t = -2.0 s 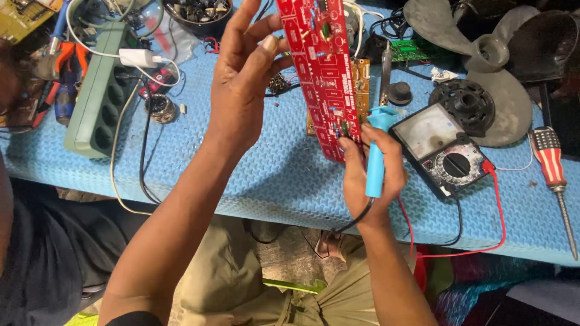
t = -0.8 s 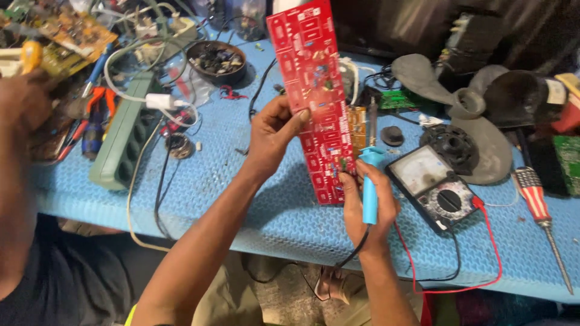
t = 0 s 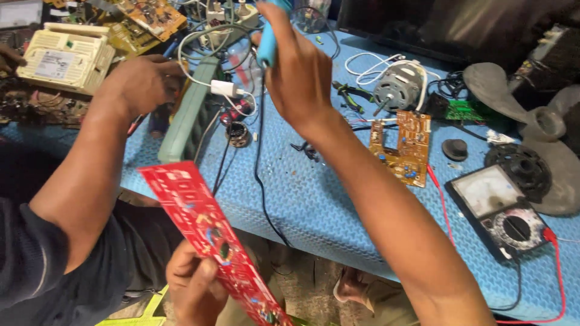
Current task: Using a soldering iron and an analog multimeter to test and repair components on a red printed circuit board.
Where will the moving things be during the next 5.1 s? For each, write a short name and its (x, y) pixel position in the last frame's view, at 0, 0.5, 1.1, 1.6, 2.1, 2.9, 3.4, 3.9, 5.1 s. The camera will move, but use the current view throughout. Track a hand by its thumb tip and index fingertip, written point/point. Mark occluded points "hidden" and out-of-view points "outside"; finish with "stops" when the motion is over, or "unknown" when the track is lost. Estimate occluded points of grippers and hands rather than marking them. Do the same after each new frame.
long red circuit board: (224, 259) (268, 272) (278, 260) (298, 230) (363, 165) (352, 160) (354, 163) stops
blue soldering iron: (276, 7) (283, 58) (284, 64) (293, 75) stops
left hand: (207, 265)/(215, 250) (248, 272)/(252, 261) (259, 253)/(263, 243) (286, 227)/(290, 215) (366, 150)/(363, 138) (360, 137)/(354, 128) (353, 137)/(351, 125) outside outside/(446, 296)
right hand: (278, 55)/(259, 8) (284, 72)/(277, 58) (288, 85)/(277, 53) (338, 116)/(337, 87) (428, 245)/(429, 241) (539, 293)/(544, 291) outside outside/(450, 312) outside

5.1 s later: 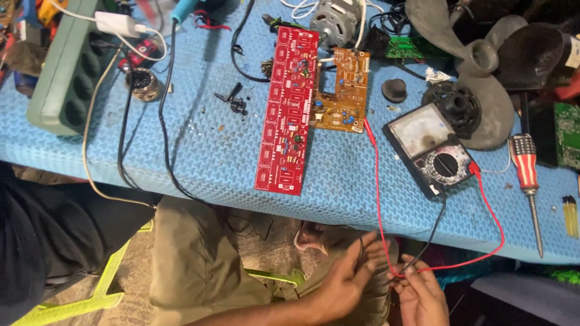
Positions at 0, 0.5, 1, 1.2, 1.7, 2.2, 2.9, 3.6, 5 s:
red multimeter probe: (370, 132) (372, 136) (383, 188) (383, 189) (277, 278) (300, 253) (333, 248) (367, 242) (350, 197)
black multimeter test lead: (391, 269) (372, 236) (389, 240) (388, 235) (283, 225) (326, 217) (304, 230) (317, 232) (304, 189)
left hand: (375, 263)/(377, 234) (391, 236)/(400, 239) (408, 304)/(416, 282) (396, 318)/(399, 284) (294, 242)/(309, 239) (330, 243)/(336, 250) (314, 240)/(329, 201) (308, 246)/(318, 261) (307, 194)/(306, 185)
right hand: (409, 270)/(405, 258) (408, 279)/(398, 274) (391, 258)/(393, 220) (410, 258)/(399, 231) (304, 309)/(300, 309) (338, 230)/(344, 205) (303, 242)/(302, 238) (331, 240)/(325, 225) (320, 186)/(320, 185)

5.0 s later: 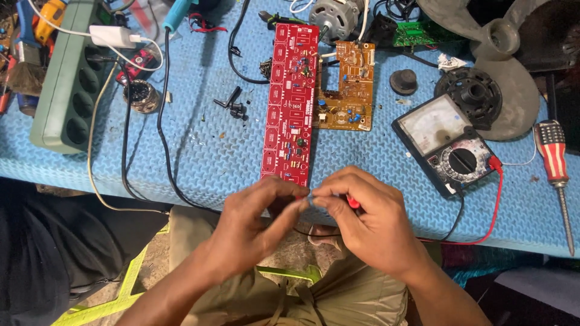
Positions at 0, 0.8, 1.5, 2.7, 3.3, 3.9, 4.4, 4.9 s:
red multimeter probe: (353, 203) (363, 67) (352, 94) (332, 92) (326, 95) stops
black multimeter test lead: (301, 201) (261, 82) (274, 90) (279, 87) (280, 86) (280, 86) (274, 86) (274, 87)
left hand: (305, 206)/(304, 196) (279, 75)/(278, 75) (287, 86)/(289, 83) (294, 87)/(291, 82) (292, 87)/(291, 83) (293, 85)/(293, 81) (287, 84)/(288, 81) (285, 85)/(291, 83)
right hand: (318, 197)/(318, 196) (348, 72)/(360, 46) (331, 88)/(328, 69) (323, 94)/(321, 85) (317, 94)/(315, 89) stops

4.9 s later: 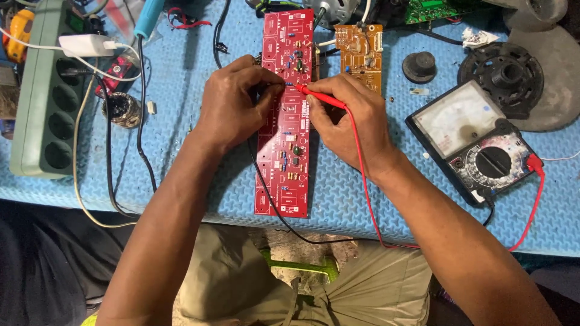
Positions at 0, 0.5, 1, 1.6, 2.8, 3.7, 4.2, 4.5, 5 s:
black multimeter test lead: (262, 90) (263, 89) (263, 88) (263, 87) (276, 85) stops
left hand: (276, 87)/(281, 83) (277, 86)/(280, 81) (277, 85)/(280, 81) (276, 84)/(280, 80) (296, 83)/(295, 79) (295, 81)/(293, 83) (297, 81)/(294, 82) (294, 79)/(293, 83) (299, 77)/(295, 80)

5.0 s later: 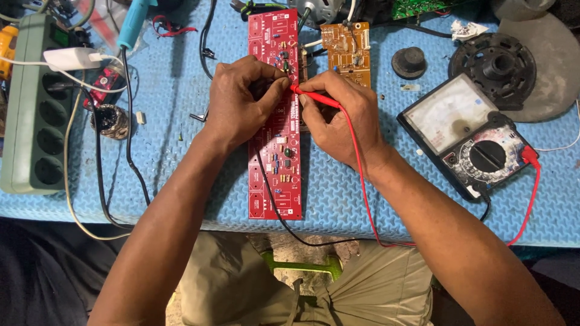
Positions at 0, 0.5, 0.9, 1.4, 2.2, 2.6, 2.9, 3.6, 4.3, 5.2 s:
red multimeter probe: (317, 96) (319, 95) (318, 96) (318, 97) (317, 97) (317, 96) (323, 92) (323, 83) (316, 85) (322, 78)
left hand: (286, 79)/(282, 82) (281, 80)/(278, 85) (278, 83)/(279, 82) (274, 83)/(277, 76) (277, 82)/(277, 81) (278, 80)/(276, 81) (277, 79)/(275, 77) (279, 73)/(279, 68) (276, 71)/(274, 69) (281, 71)/(276, 63)
right hand: (304, 96)/(302, 92) (304, 95)/(302, 91) (305, 97)/(303, 90) (305, 96)/(304, 91) (306, 96)/(304, 91) (305, 96)/(303, 90) (308, 91)/(307, 88) (309, 82)/(309, 76) (302, 85)/(299, 77) (312, 79)/(309, 72)

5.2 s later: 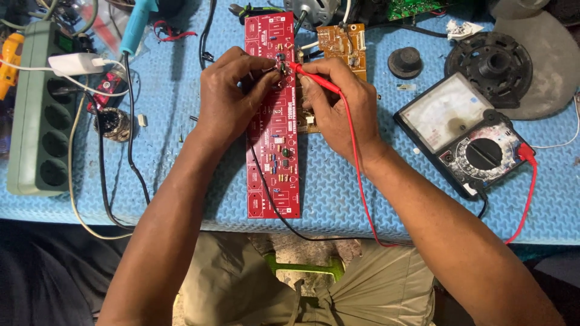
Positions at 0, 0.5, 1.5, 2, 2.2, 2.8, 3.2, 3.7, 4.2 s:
red multimeter probe: (317, 79) (318, 80) (316, 87) (311, 88) (301, 93) (290, 90) stops
black multimeter test lead: (256, 77) (262, 76) (244, 79) (236, 76) (238, 82) stops
left hand: (278, 73)/(273, 65) (282, 73)/(278, 66) (260, 69)/(266, 61) (254, 70)/(253, 70) (257, 74)/(258, 72) stops
right hand: (307, 79)/(304, 73) (307, 80)/(304, 73) (301, 88)/(300, 79) (304, 93)/(296, 84) (297, 95)/(287, 83) (292, 94)/(280, 84) stops

